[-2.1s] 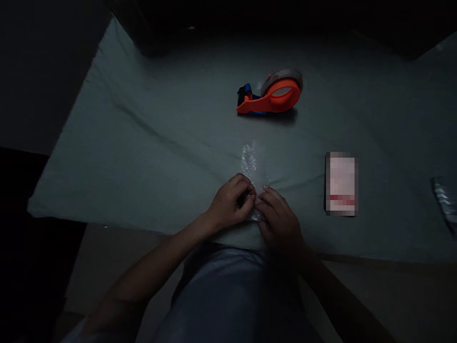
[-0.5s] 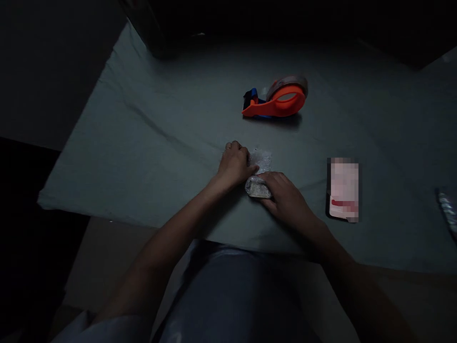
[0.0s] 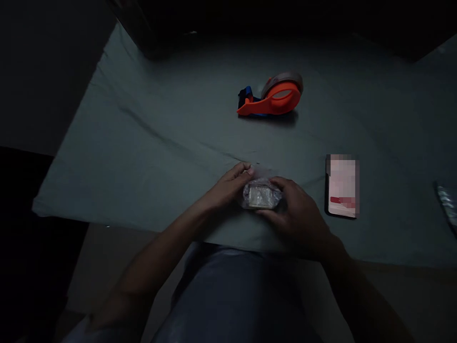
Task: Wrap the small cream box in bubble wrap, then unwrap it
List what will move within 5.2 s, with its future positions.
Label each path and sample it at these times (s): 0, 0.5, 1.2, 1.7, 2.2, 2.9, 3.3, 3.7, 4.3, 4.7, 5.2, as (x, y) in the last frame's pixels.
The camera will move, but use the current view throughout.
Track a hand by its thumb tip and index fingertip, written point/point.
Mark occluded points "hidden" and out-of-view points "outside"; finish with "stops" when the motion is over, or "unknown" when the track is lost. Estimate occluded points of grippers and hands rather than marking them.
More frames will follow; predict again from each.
small cream box with red logo: (261, 196) (260, 203) (249, 200) (253, 194) (249, 184) (249, 202) (259, 203) (247, 182) (251, 195) stops
clear bubble wrap sheet: (261, 191) (260, 199) (249, 193) (253, 187) (250, 180) (251, 197) (261, 197) (253, 173) (251, 179) (251, 180) (252, 174)
left hand: (257, 168)/(257, 177) (262, 217)/(264, 197) (257, 194)/(256, 180) (256, 205)/(256, 172) (241, 194)/(240, 153) (253, 190)/(255, 191) (258, 211)/(263, 183) (251, 192)/(246, 158) (218, 191)/(221, 173) (238, 188)/(241, 172) (218, 167)/(215, 150)
right hand: (259, 206)/(264, 181) (272, 183)/(275, 162) (262, 201)/(253, 195) (261, 205)/(281, 165) (258, 196)/(274, 160) (265, 193)/(257, 190) (278, 174)/(275, 175) (265, 180)/(277, 160) (287, 199)/(284, 180) (269, 194)/(268, 187) (292, 183)/(290, 174)

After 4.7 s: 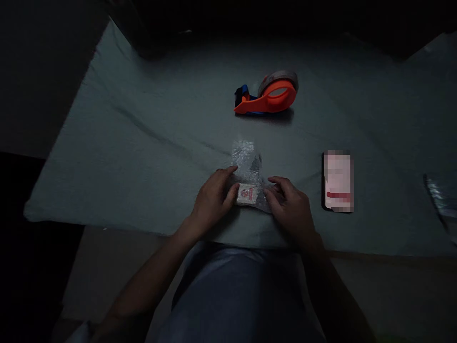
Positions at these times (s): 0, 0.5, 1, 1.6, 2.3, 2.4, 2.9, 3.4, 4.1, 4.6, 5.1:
small cream box with red logo: (247, 194) (247, 194) (247, 194) (247, 194) (300, 190) (307, 192) (307, 188) (253, 190) stops
clear bubble wrap sheet: (249, 177) (250, 171) (252, 172) (248, 183) (246, 186) (242, 186) (245, 187) (252, 184) (251, 183) (252, 169) (254, 168)
left hand: (236, 186)/(239, 170) (216, 165)/(212, 149) (229, 175)/(230, 178) (260, 242)/(267, 234) (256, 240)/(265, 231) (254, 239)/(264, 231) (256, 240)/(265, 231) (262, 241)/(270, 233) (242, 227)/(252, 217) (246, 181)/(243, 183) (240, 182)/(231, 184)
right hand: (267, 191)/(267, 184) (289, 180)/(287, 171) (293, 193)/(281, 198) (279, 227)/(266, 228) (298, 203)/(309, 198) (306, 205)/(317, 201) (306, 199)/(312, 195) (260, 200)/(256, 196) (266, 224)/(272, 205) (277, 184)/(277, 187) (252, 200)/(247, 190)

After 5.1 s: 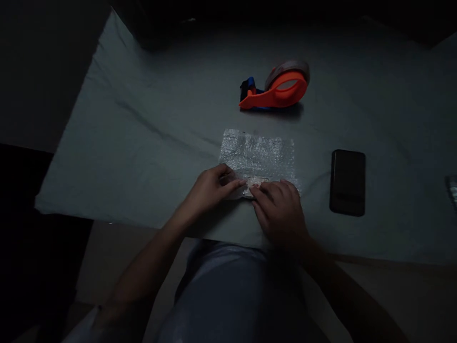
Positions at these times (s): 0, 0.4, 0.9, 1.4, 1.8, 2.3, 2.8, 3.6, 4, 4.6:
clear bubble wrap sheet: (258, 167) (256, 167) (268, 166) (272, 169) (269, 173) (271, 171) (257, 167) (259, 167) (257, 169) (254, 163)
left hand: (243, 182)/(234, 183) (228, 183)/(219, 188) (249, 183)/(248, 181) (248, 179)/(255, 175) (255, 197)/(258, 198) (258, 198)/(260, 198) (257, 200)/(261, 197) (261, 170)/(269, 164) (255, 166)/(261, 166) (251, 158)/(250, 163)
right hand: (255, 201)/(250, 190) (255, 203)/(247, 187) (255, 205)/(249, 190) (259, 207)/(253, 193) (285, 206)/(291, 186) (282, 191)/(293, 174) (266, 199)/(263, 176) (263, 201)/(250, 191) (259, 204)/(253, 193) (264, 182)/(250, 172)

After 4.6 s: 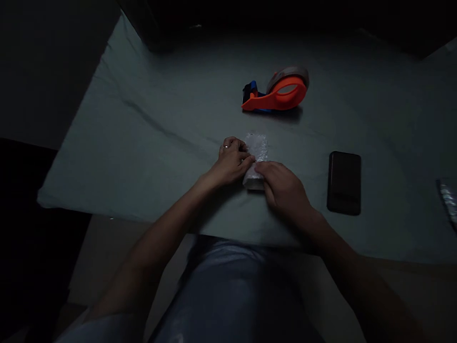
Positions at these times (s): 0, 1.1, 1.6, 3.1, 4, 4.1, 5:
small cream box with red logo: (255, 180) (266, 177) (267, 198) (253, 178) (254, 179) (251, 183) (251, 192)
clear bubble wrap sheet: (256, 162) (262, 174) (265, 196) (252, 176) (256, 167) (254, 168) (253, 175)
left hand: (253, 157)/(251, 162) (263, 162)/(266, 162) (266, 211)/(270, 193) (249, 189)/(254, 159) (250, 185)/(247, 163) (251, 184)/(248, 167) (230, 194)/(245, 173)
right hand: (265, 179)/(252, 170) (264, 188)/(267, 167) (277, 173)/(275, 176) (272, 186)/(260, 178) (267, 174)/(270, 164) (261, 180)/(264, 173) (280, 204)/(267, 189)

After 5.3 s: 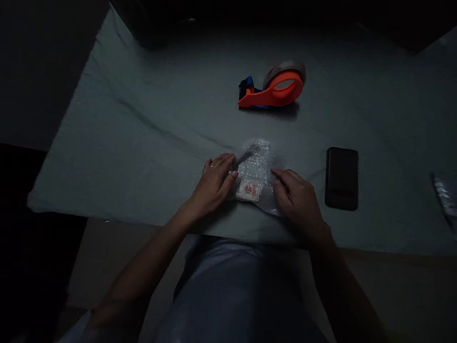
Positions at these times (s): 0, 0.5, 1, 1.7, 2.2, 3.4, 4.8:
small cream box with red logo: (248, 190) (248, 190) (248, 190) (248, 190) (250, 179) (255, 178) (254, 181)
clear bubble wrap sheet: (255, 176) (253, 171) (255, 165) (256, 173) (250, 176) (254, 173) (255, 161)
left hand: (236, 172)/(237, 159) (229, 174)/(226, 173) (223, 186)/(230, 194) (252, 231)/(267, 217) (261, 253)/(274, 218) (268, 231)/(275, 214) (250, 176)/(249, 175)
right hand: (276, 182)/(267, 172) (275, 175)/(273, 165) (280, 192)/(281, 196) (284, 215)/(277, 215) (257, 191)/(252, 174) (262, 187)/(256, 184) (275, 179)/(274, 176)

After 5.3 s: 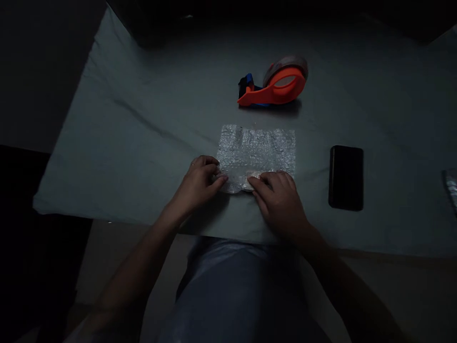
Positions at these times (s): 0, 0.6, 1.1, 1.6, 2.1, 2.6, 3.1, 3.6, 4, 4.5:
clear bubble wrap sheet: (256, 160) (255, 160) (271, 158) (270, 159) (269, 165) (255, 161) (252, 162) (253, 166) stops
left hand: (227, 176)/(221, 179) (230, 174)/(221, 179) (252, 167)/(256, 154) (255, 180)/(260, 179) (255, 186)/(261, 183) (252, 192)/(264, 185) (244, 186)/(259, 177) (244, 188)/(258, 181) (245, 189)/(260, 182) (246, 185)/(258, 166)
right hand: (258, 191)/(248, 181) (259, 190)/(247, 178) (261, 193)/(251, 186) (263, 196)/(253, 186) (282, 190)/(293, 173) (263, 185)/(254, 177) (259, 194)/(248, 189) (263, 200)/(257, 191) (265, 200)/(253, 191) (267, 198)/(254, 191)

